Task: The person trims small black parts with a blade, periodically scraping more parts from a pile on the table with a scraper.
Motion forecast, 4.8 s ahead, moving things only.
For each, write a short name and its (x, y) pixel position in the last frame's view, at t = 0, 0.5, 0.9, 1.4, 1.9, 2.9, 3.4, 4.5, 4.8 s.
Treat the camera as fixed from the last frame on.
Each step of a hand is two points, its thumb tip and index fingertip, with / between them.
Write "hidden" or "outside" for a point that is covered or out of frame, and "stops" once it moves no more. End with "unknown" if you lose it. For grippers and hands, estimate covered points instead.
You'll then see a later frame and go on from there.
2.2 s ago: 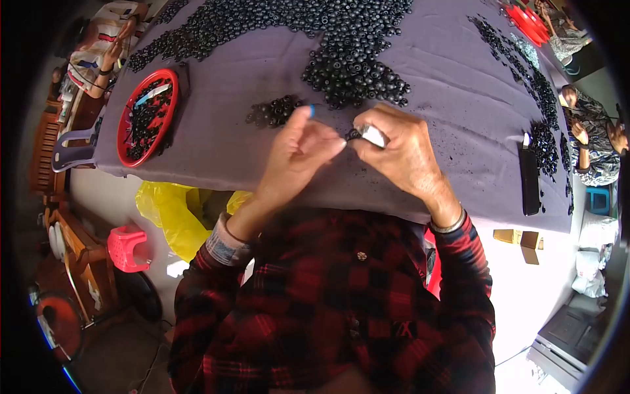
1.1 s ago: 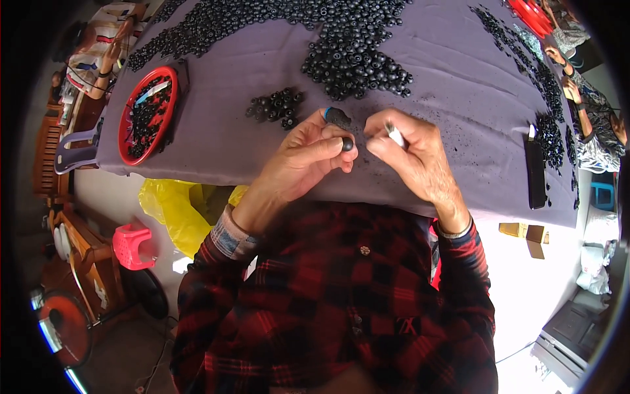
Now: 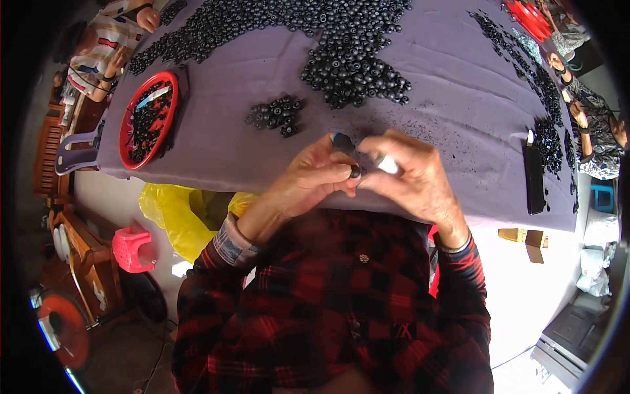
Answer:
small knife with blue handle and white-wrapped blade: (388, 164) (378, 110) (371, 104) (373, 117) (387, 152) (391, 143) (366, 161) (367, 130) (336, 103)
small round black part: hidden hidden hidden (350, 121) (355, 151) (347, 152) (345, 151) (333, 174) hidden
left hand: (349, 168)/(353, 144) (330, 160)/(324, 133) (303, 132)/(288, 120) (328, 138)/(319, 124) (345, 145)/(350, 130) (338, 151)/(344, 134) (335, 147)/(338, 130) (332, 169)/(334, 147) (293, 135)/(280, 126)
right hand: (362, 176)/(365, 152) (368, 116)/(375, 109) (365, 112)/(368, 101) (353, 123)/(355, 110) (355, 161)/(355, 141) (372, 152)/(377, 140) (354, 170)/(355, 159) (350, 138)/(363, 134) (336, 108)/(341, 101)

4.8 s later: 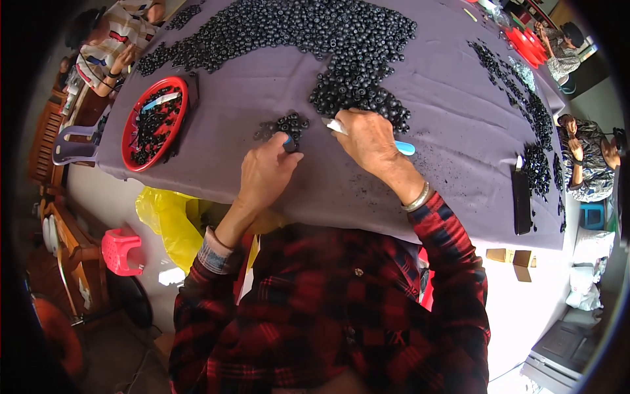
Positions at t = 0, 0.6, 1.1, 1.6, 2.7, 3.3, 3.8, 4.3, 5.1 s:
small knife with blue handle and white-wrapped blade: (339, 127) (354, 126) (384, 179) (381, 190) (371, 194) (384, 166) (384, 197) (363, 131) (387, 167)
small round black part: hidden hidden (354, 180) (356, 185) (350, 182) (357, 202) (357, 197) hidden hidden
left hand: (297, 155)/(285, 146) (313, 159)/(301, 149) (344, 180)/(350, 165) (347, 180)/(353, 164) (340, 180)/(345, 155) (352, 200)/(354, 173) (352, 196)/(355, 169) (330, 176)/(323, 153) (344, 170)/(349, 153)
right hand: (339, 132)/(344, 126) (359, 132)/(356, 125) (352, 185)/(353, 178) (350, 197)/(353, 188) (355, 203)/(360, 187) (375, 163)/(374, 161) (355, 202)/(356, 191) (353, 140)/(365, 139) (353, 178)/(353, 169)

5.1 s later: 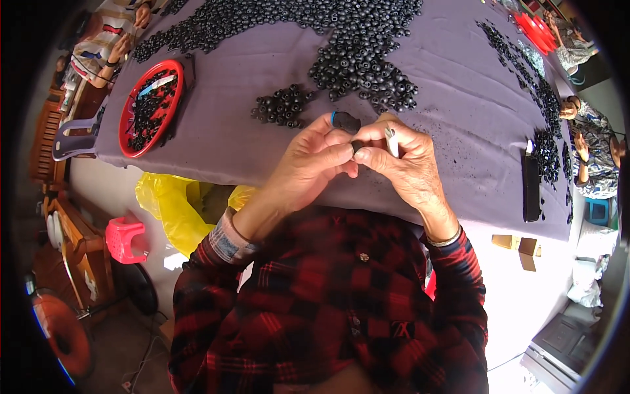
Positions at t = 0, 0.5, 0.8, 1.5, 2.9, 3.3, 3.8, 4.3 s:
small knife with blue handle and white-wrapped blade: (393, 143) (389, 162) (390, 151) (368, 164) (390, 111) (399, 134) (392, 154) (385, 153)
small round black part: hidden hidden hidden hidden hidden (361, 137) (360, 152) (358, 153)
left hand: (347, 146)/(352, 127) (350, 150)/(355, 136) (352, 156)/(356, 142) (342, 145)/(343, 130) (301, 135)/(288, 121) (345, 136)/(345, 115) (352, 148)/(355, 130) (349, 149)/(354, 136)
right hand: (356, 154)/(356, 144) (355, 166)/(358, 151) (357, 158)/(355, 157) (358, 171)/(362, 154) (385, 117)/(392, 110) (359, 146)/(361, 133) (356, 163)/(358, 144) (354, 160)/(357, 152)

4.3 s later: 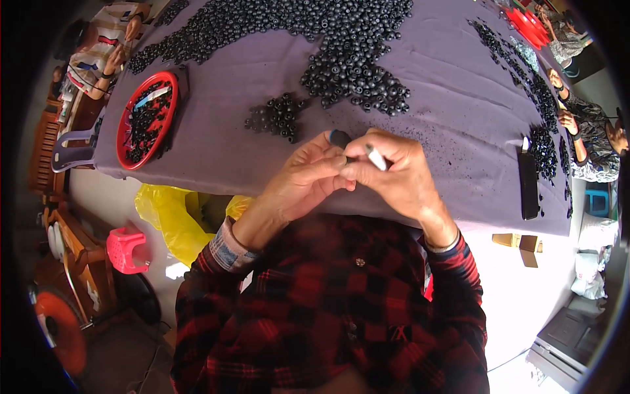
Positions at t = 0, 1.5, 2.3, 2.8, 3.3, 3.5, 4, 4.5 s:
small knife with blue handle and white-wrapped blade: (377, 159) (406, 120) (371, 132) (344, 98) (374, 132) (380, 153) (379, 159) (384, 152)
small round black part: hidden hidden hidden hidden (348, 131) (355, 150) (354, 157) (346, 149)
left hand: (341, 157)/(346, 143) (351, 171)/(358, 152) (321, 162)/(319, 143) (293, 140)/(282, 129) (333, 128)/(335, 115) (345, 144)/(351, 131) (345, 148)/(350, 135) (339, 143)/(340, 131)
right hand: (347, 167)/(349, 159) (399, 124)/(396, 121) (355, 136)/(363, 133) (343, 106)/(343, 96) (347, 138)/(358, 128) (349, 161)/(361, 146) (348, 165)/(358, 153) (363, 158)/(368, 142)

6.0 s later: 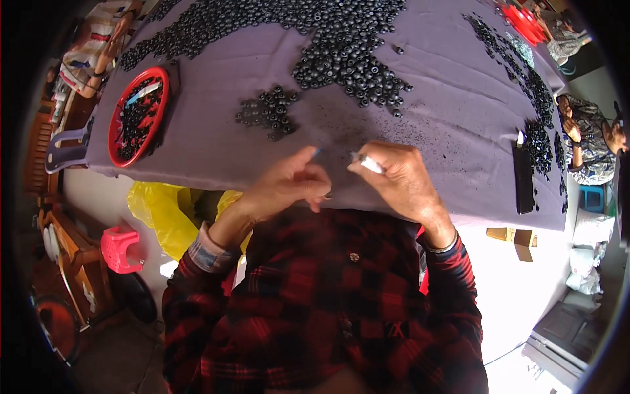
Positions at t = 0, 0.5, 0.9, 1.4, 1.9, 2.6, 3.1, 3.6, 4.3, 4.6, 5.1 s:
small knife with blue handle and white-wrapped blade: (371, 164) (377, 98) (371, 99) (370, 151) (370, 155) (380, 151) (367, 156) (396, 136) (380, 157) (374, 102) (360, 109)
small round black part: hidden hidden hidden (353, 149) (353, 154) (348, 143) (348, 143) (352, 152) (354, 167) hidden hidden
left hand: (325, 182)/(329, 155) (274, 127)/(261, 115) (314, 128)/(302, 113) (349, 149)/(342, 132) (344, 149)/(346, 136) (339, 139)/(343, 126) (339, 140)/(346, 124) (347, 150)/(351, 132) (349, 161)/(358, 144) (319, 143)/(313, 131) (292, 121)/(283, 110)
right hand: (357, 170)/(363, 165) (373, 105)/(372, 90) (367, 107)/(371, 98) (358, 156)/(364, 144) (351, 161)/(355, 150) (366, 157)/(372, 138) (354, 166)/(358, 148) (384, 144)/(388, 131) (355, 158)/(360, 158) (369, 107)/(375, 100) (359, 117)/(356, 102)

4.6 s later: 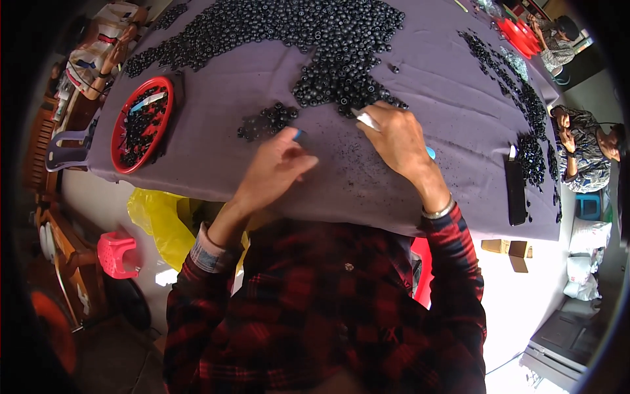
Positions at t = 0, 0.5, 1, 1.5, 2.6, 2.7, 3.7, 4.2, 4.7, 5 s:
small knife with blue handle and white-wrapped blade: (368, 121) (354, 128) (367, 170) (359, 175) (355, 176) (355, 176) (361, 191) (346, 108) (375, 157) (371, 169)
small round black part: hidden hidden (339, 168) (333, 174) (338, 163) (339, 164) (342, 189) hidden hidden hidden
left hand: (315, 160)/(310, 148) (289, 139)/(281, 128) (333, 161)/(340, 148) (327, 168)/(332, 151) (329, 160)/(332, 145) (331, 161)/(332, 145) (336, 185)/(341, 160) (287, 151)/(273, 141) (328, 150)/(333, 135) (333, 161)/(342, 143)
right hand: (363, 126)/(369, 119) (354, 135)/(350, 121) (345, 175)/(346, 168) (337, 181)/(339, 167) (344, 182)/(351, 164) (342, 183)/(348, 165) (336, 197)/(344, 187) (340, 114)/(355, 112) (341, 167)/(340, 150) (339, 179)/(339, 164)

